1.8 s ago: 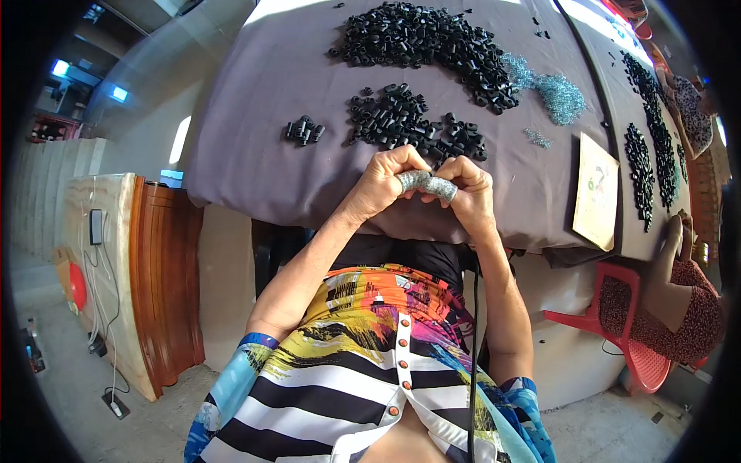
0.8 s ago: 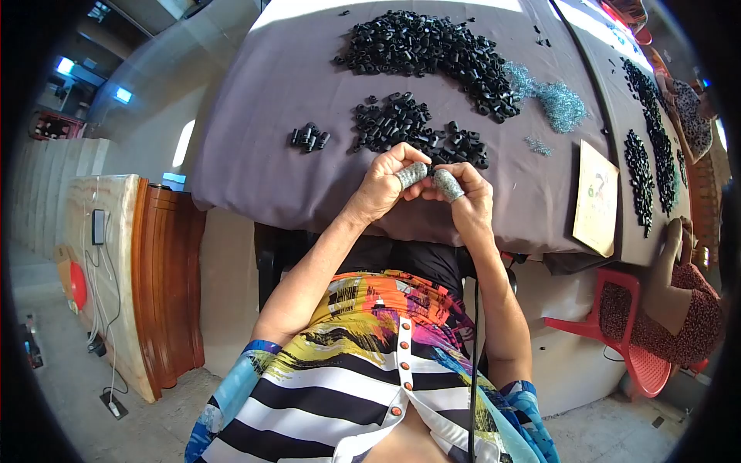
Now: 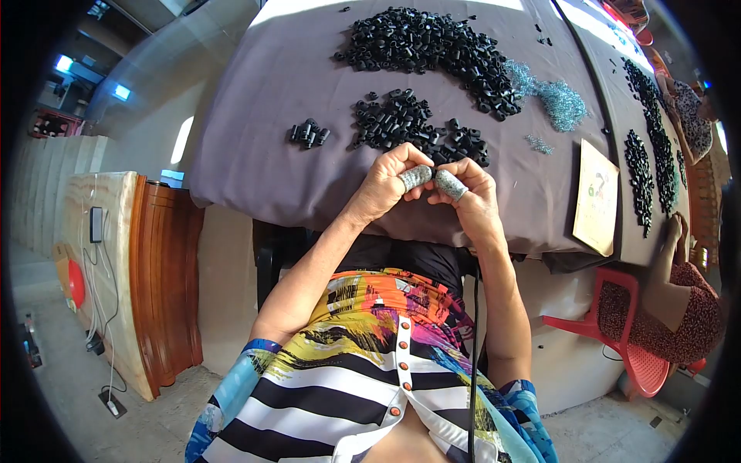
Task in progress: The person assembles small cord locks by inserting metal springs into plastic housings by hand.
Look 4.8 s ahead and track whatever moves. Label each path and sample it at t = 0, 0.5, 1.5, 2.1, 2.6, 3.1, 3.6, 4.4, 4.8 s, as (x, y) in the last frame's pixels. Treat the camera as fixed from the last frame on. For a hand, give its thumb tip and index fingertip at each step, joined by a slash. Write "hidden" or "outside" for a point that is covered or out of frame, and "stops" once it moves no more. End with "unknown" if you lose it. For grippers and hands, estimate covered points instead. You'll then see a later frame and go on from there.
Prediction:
left hand: (428, 171)/(430, 168) (429, 175)/(431, 173) (427, 183)/(429, 184) (423, 186)/(427, 184) (427, 161)/(431, 163) (427, 158)/(435, 161) (427, 174)/(431, 163) (301, 131)/(305, 119) (336, 128)/(333, 116)
right hand: (441, 176)/(440, 172) (439, 179)/(441, 177) (434, 192)/(443, 190) (428, 192)/(439, 191) (418, 196)/(423, 167) (419, 188)/(428, 167) (414, 192)/(423, 167) (420, 187)/(420, 173) (424, 183)/(423, 175)

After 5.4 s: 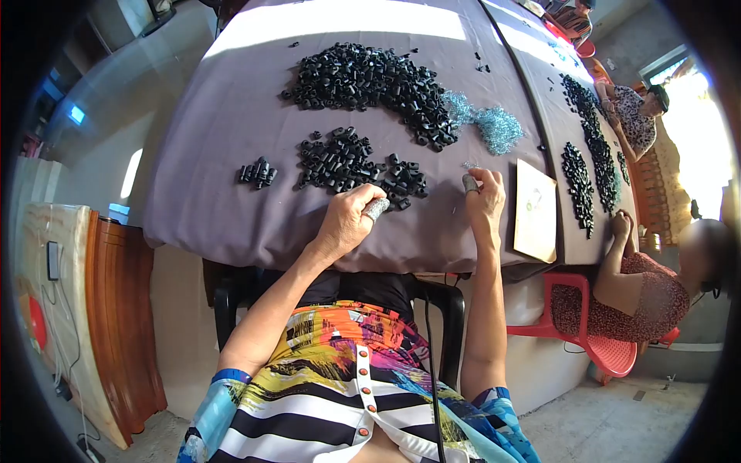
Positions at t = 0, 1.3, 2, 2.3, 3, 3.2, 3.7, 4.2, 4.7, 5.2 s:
black plastic cord lock housing: hidden hidden hidden hidden hidden hidden hidden (399, 155) (380, 198) (380, 200)
left hand: (378, 203)/(381, 195) (383, 207)/(384, 199) (380, 207)/(383, 199) (379, 207)/(384, 200) (385, 199)/(393, 192) (398, 169)/(405, 164) (393, 157)/(396, 153) (394, 157)/(404, 148) (377, 205)/(384, 195) (375, 204)/(383, 189)
right hand: (472, 183)/(472, 171) (465, 191)/(458, 172) (457, 189)/(452, 174) (453, 184)/(454, 169) (439, 182)/(440, 171) (436, 185)/(437, 173) (435, 186)/(436, 171) (437, 187)/(436, 172) (442, 189)/(439, 173) (407, 214)/(392, 193)

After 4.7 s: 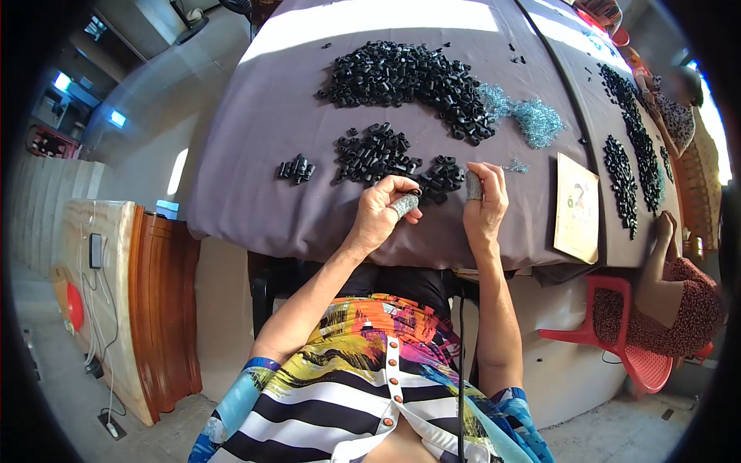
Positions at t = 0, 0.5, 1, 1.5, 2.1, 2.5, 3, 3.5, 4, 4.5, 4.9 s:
left hand: (412, 200)/(418, 189) (409, 199)/(417, 184) (408, 200)/(416, 187) (399, 194)/(405, 182) (398, 191)/(402, 184) (403, 193)/(405, 184) (402, 193)/(404, 186) (403, 194)/(405, 186) (402, 195)/(405, 185) (405, 195)/(412, 183) (410, 196)/(419, 184)
right hand: (476, 183)/(472, 166) (440, 208)/(424, 187) (439, 205)/(428, 185) (422, 205)/(411, 184) (398, 153)/(378, 138) (430, 161)/(419, 149) (397, 145)/(389, 136) (415, 137)/(407, 127) (428, 132)/(426, 124) (451, 195)/(444, 180) (448, 194)/(446, 179)

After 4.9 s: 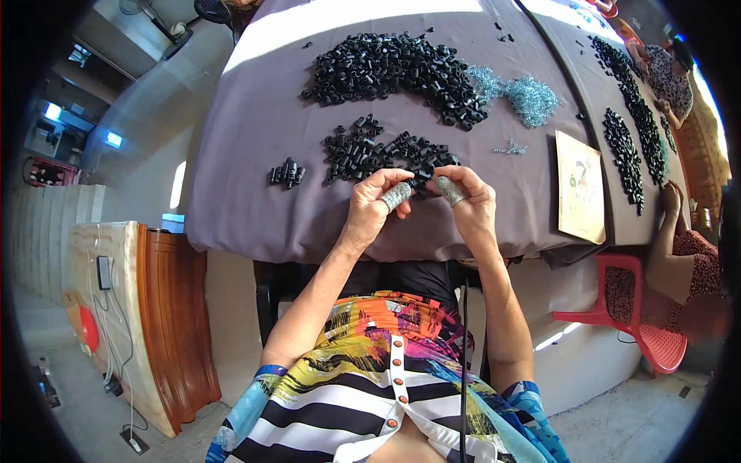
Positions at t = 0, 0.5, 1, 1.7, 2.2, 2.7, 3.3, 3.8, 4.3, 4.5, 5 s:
black plastic cord lock housing: (413, 183) (411, 185) (412, 188) (414, 195) (412, 198) (410, 199) hidden hidden hidden hidden hidden
black plastic cord lock plunger: (432, 179) (418, 183) (418, 187) hidden hidden hidden hidden hidden hidden hidden hidden
left hand: (402, 189)/(411, 176) (402, 190)/(406, 180) (401, 192)/(409, 183) (406, 195)/(411, 191) (404, 198)/(408, 193) (404, 200)/(407, 196) (404, 198)/(407, 199) (400, 202)/(405, 201) (401, 210)/(405, 207) (401, 208)/(404, 206) (399, 196)/(407, 189)
right hand: (442, 183)/(438, 169) (427, 187)/(423, 178) (425, 188)/(421, 183) (423, 194)/(424, 192) (419, 198)/(421, 196) (414, 204)/(418, 201) (416, 200)/(421, 200) (409, 207)/(422, 207) (409, 215)/(420, 214) (404, 213)/(418, 213) (402, 211)/(411, 201)

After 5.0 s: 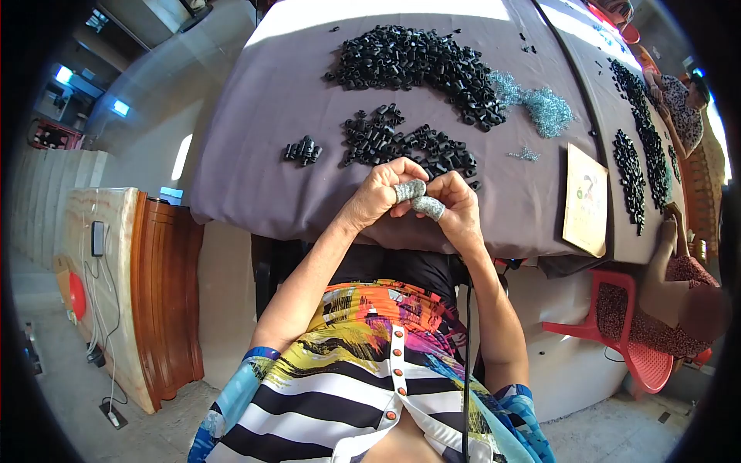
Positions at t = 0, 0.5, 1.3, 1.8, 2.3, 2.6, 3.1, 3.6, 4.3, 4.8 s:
black plastic cord lock housing: (476, 185) (476, 185) (476, 185) (476, 185) (476, 185) (476, 185) (476, 185) (464, 185) (445, 182) (441, 177)
left hand: (417, 184)/(425, 179) (419, 173)/(427, 177) (423, 186)/(427, 179) (361, 168)/(363, 157) (295, 145)/(299, 134) (337, 149)/(342, 137) (435, 193)/(442, 183) (438, 196)/(445, 186) (436, 191)/(445, 177) (435, 187)/(438, 177)
right hand: (419, 200)/(428, 191) (410, 206)/(423, 179) (407, 207)/(413, 179) (418, 197)/(418, 185) (418, 198)/(419, 186) (426, 194)/(427, 187) (496, 188)/(490, 171) (480, 194)/(475, 179) (454, 179)/(448, 179) (502, 171)/(501, 163)

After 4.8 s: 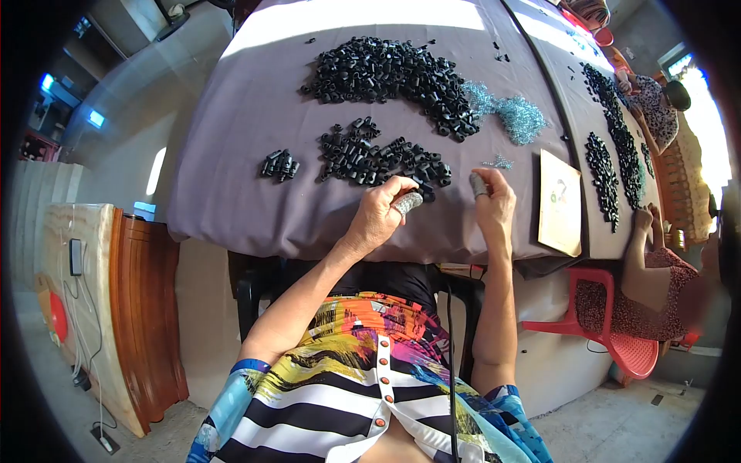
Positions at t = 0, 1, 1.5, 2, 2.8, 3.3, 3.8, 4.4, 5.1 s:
left hand: (412, 199)/(416, 190) (398, 202)/(418, 184) (401, 202)/(421, 191) (403, 198)/(415, 185) (413, 196)/(416, 185) (412, 195)/(415, 186) (406, 193)/(415, 182) (410, 198)/(418, 191) (409, 207)/(415, 205)
right hand: (477, 181)/(476, 173) (439, 202)/(429, 186) (436, 208)/(428, 190) (419, 200)/(415, 187) (429, 120)/(425, 111) (427, 122)/(423, 114) (430, 193)/(422, 181) (425, 194)/(423, 189) (420, 209)/(423, 209)

